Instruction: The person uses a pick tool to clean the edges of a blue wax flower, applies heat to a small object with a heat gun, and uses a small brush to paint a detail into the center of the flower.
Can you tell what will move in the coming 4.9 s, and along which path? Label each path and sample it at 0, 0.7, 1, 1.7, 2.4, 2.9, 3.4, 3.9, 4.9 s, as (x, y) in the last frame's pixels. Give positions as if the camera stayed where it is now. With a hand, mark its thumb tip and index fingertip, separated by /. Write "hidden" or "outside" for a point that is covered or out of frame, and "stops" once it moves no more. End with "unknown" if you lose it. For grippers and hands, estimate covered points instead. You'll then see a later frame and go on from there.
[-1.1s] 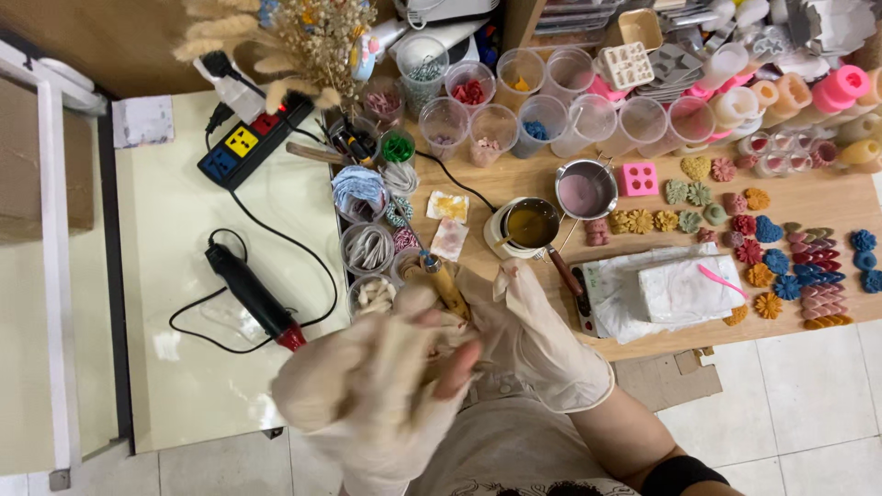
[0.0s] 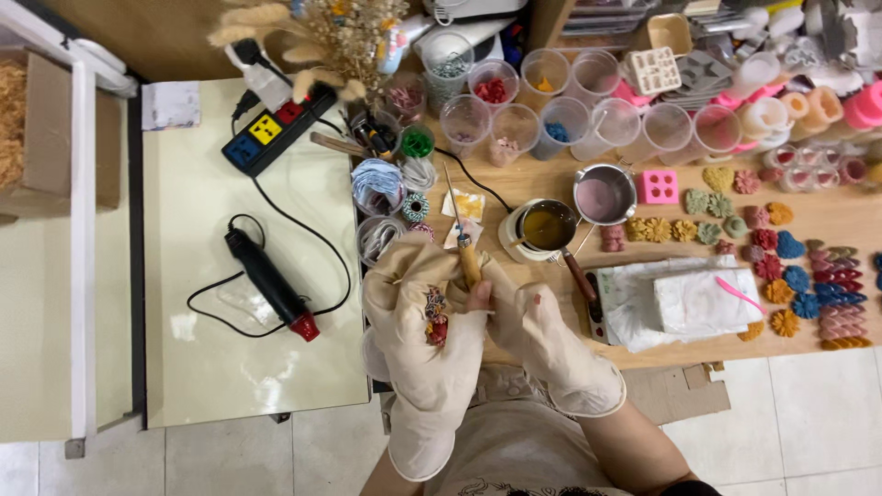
wooden-handled pick tool: (466, 251) (294, 265) (338, 282) (577, 317) (606, 267) (597, 161) (586, 160) (583, 159) (581, 153)
left hand: (493, 290)/(445, 253) (304, 290)/(294, 279) (347, 298)/(338, 291) (556, 344)/(546, 313) (473, 323)/(467, 305) (446, 319)/(440, 300) (455, 310)/(452, 292) (460, 309)/(453, 292) (453, 314)/(449, 296)
right hand: (513, 292)/(498, 270) (529, 308)/(510, 291) (520, 330)/(514, 301) (570, 341)/(577, 329) (613, 280)/(594, 280) (600, 163)/(598, 162) (579, 155)/(582, 152) (584, 166)/(586, 158) (594, 167)/(583, 153)

